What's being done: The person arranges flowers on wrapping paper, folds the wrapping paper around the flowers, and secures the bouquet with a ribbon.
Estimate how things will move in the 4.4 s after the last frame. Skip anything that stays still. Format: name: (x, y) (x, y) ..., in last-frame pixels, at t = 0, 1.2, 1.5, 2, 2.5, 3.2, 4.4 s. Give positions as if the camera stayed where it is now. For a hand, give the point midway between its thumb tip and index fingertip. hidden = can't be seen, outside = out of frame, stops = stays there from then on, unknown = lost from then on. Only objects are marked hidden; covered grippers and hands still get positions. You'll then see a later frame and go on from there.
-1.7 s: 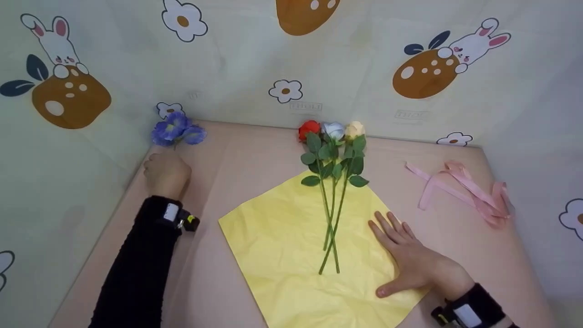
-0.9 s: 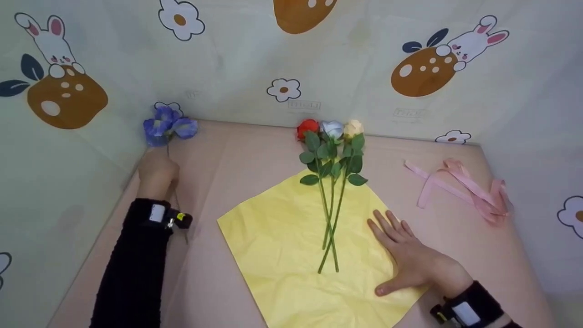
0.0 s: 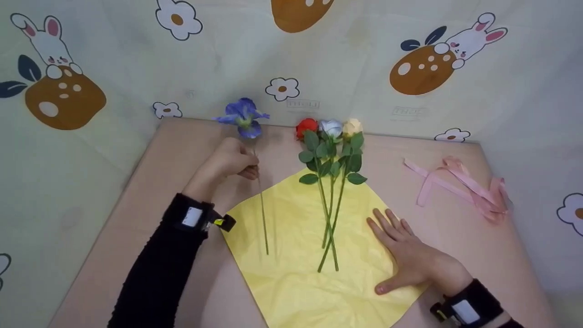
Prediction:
blue iris flower with long stem: (250, 138) (332, 147) stops
left hand: (254, 166) (329, 189) (328, 192) (330, 192) (332, 191) (293, 215) (271, 281)

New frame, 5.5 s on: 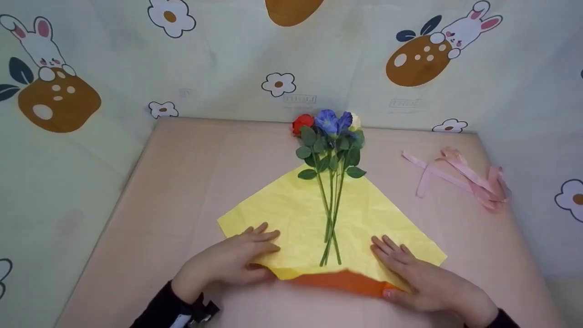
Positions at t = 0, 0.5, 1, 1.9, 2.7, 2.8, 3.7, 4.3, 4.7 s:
left hand: (272, 264) (274, 259) (273, 254) (260, 260) (320, 253) (322, 253) unknown
right hand: (375, 272) (375, 263) (376, 265) (385, 279) (333, 260) (331, 258) (334, 265) (340, 266) (356, 269)

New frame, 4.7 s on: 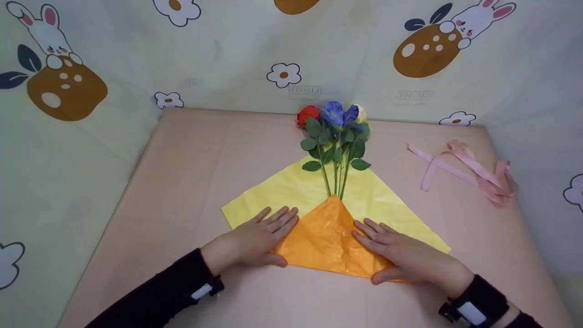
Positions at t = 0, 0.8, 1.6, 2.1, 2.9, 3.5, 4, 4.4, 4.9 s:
yellow and orange wrapping paper: (333, 223) (332, 223) (332, 223) (332, 224) (333, 223) (335, 222) (347, 222) stops
left hand: (289, 244) (252, 231) (255, 229) (239, 207) (234, 211) (269, 227) (306, 230) (319, 227) (328, 235)
right hand: (359, 260) (391, 258) (378, 251) (331, 248) (325, 251) (325, 251) (325, 251) (329, 249) (347, 250)

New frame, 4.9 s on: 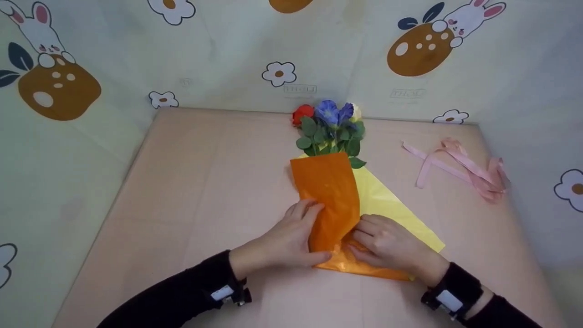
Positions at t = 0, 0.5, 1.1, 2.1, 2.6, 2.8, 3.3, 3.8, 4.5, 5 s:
left hand: (324, 233) (329, 240) (309, 203) (313, 197) (313, 200) (313, 200) (303, 185) (310, 203) (311, 213) (307, 203)
right hand: (343, 247) (344, 247) (335, 260) (337, 258) (336, 259) (327, 261) (321, 270) (319, 271) (315, 277) unknown

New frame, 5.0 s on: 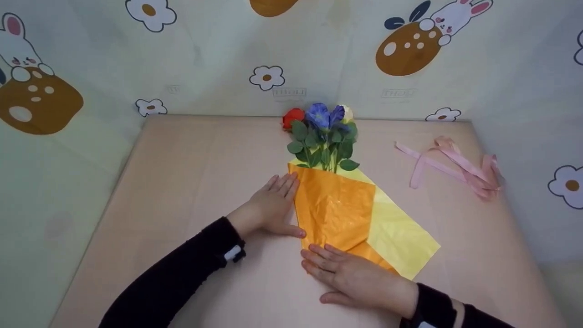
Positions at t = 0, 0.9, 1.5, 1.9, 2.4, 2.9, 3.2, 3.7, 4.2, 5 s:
left hand: (299, 208) (294, 192) (294, 193) unknown

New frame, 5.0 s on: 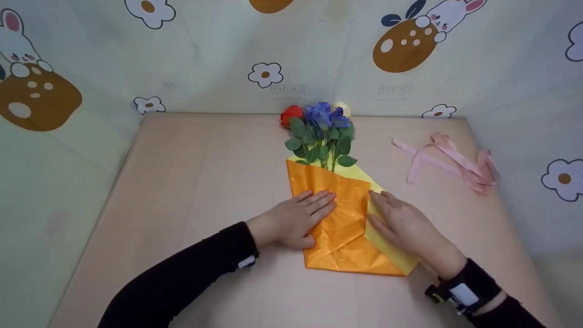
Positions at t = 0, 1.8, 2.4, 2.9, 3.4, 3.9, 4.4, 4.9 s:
yellow and orange wrapping paper: (343, 220) (345, 217) (332, 214) (326, 212) (322, 211) (317, 211) stops
left hand: (323, 224) (323, 224) (323, 234) (324, 238) (287, 195) (278, 205) (271, 209) (274, 198)

